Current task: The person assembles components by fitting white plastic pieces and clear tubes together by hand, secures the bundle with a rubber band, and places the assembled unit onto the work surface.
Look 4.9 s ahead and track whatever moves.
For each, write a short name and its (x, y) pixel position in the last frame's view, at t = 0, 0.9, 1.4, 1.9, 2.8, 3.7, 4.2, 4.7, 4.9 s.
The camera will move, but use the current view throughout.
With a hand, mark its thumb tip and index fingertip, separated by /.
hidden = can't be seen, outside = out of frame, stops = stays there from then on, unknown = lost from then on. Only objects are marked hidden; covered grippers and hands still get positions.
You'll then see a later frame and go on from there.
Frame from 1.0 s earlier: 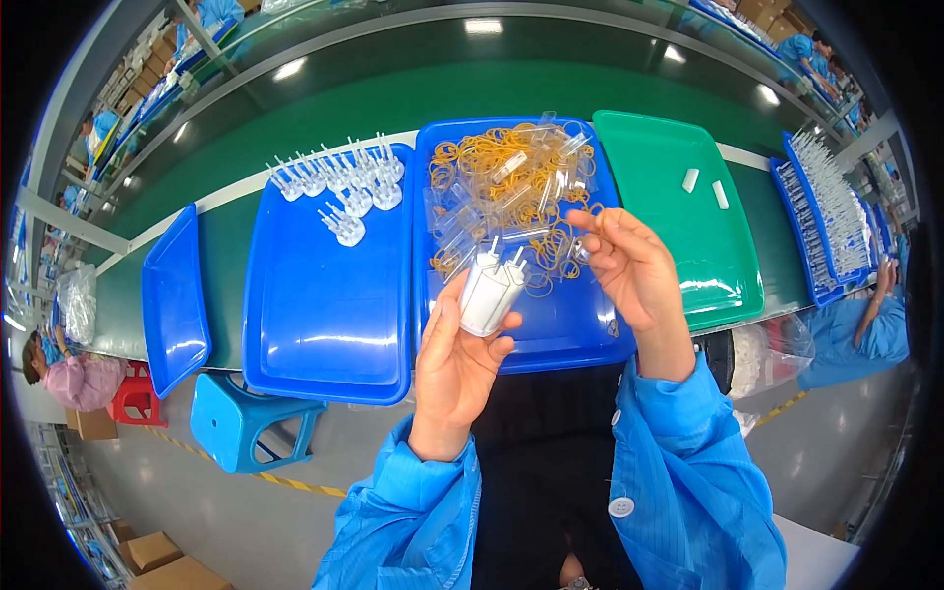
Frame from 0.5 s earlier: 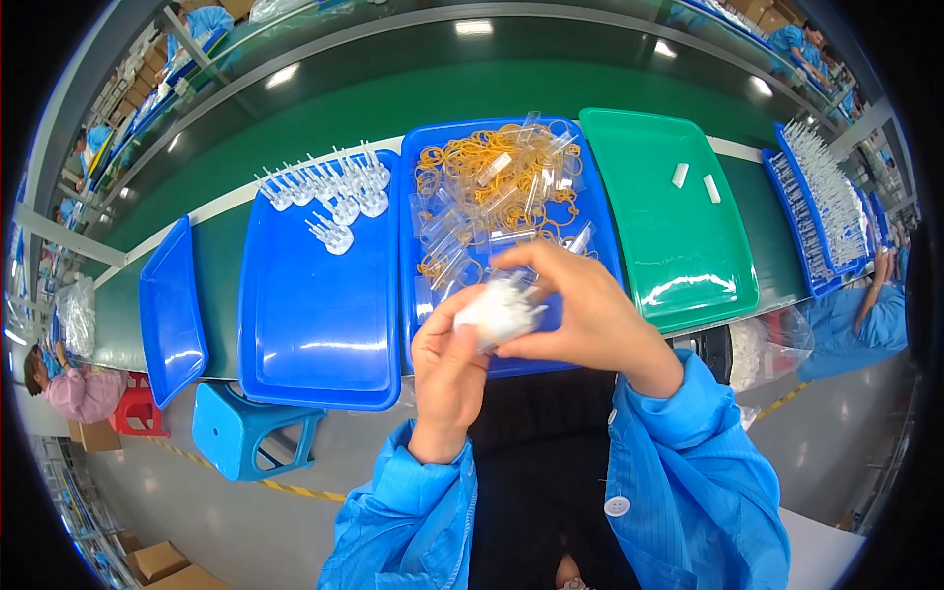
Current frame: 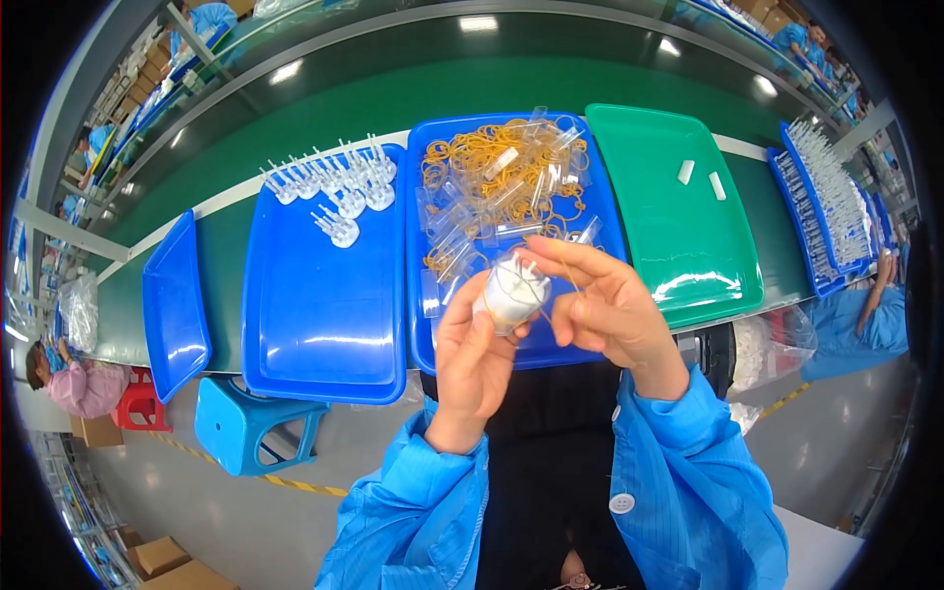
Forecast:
white plastic and clear tube assembly: (513, 292) (544, 334) (559, 357) (564, 364) (560, 356) (552, 351) (558, 314) (621, 109) (653, 74)
yellow rubber band: (540, 307) (550, 334) (564, 355) (567, 362) (566, 354) (563, 348) (558, 313) (622, 120) (627, 109)
left hand: (480, 315)/(494, 271) (526, 329)/(534, 305) (532, 320)/(563, 329) (540, 314)/(574, 342) (540, 307)/(569, 343) (538, 301)/(564, 342) (566, 349)/(528, 313) (512, 321)/(489, 283) (405, 293)/(390, 263)
right hand: (578, 303)/(544, 236) (575, 354)/(610, 357) (582, 383)/(621, 397) (588, 396)/(630, 413) (585, 387)/(623, 401) (586, 379)/(616, 398) (582, 349)/(598, 259) (633, 134)/(645, 97) (643, 83)/(655, 64)

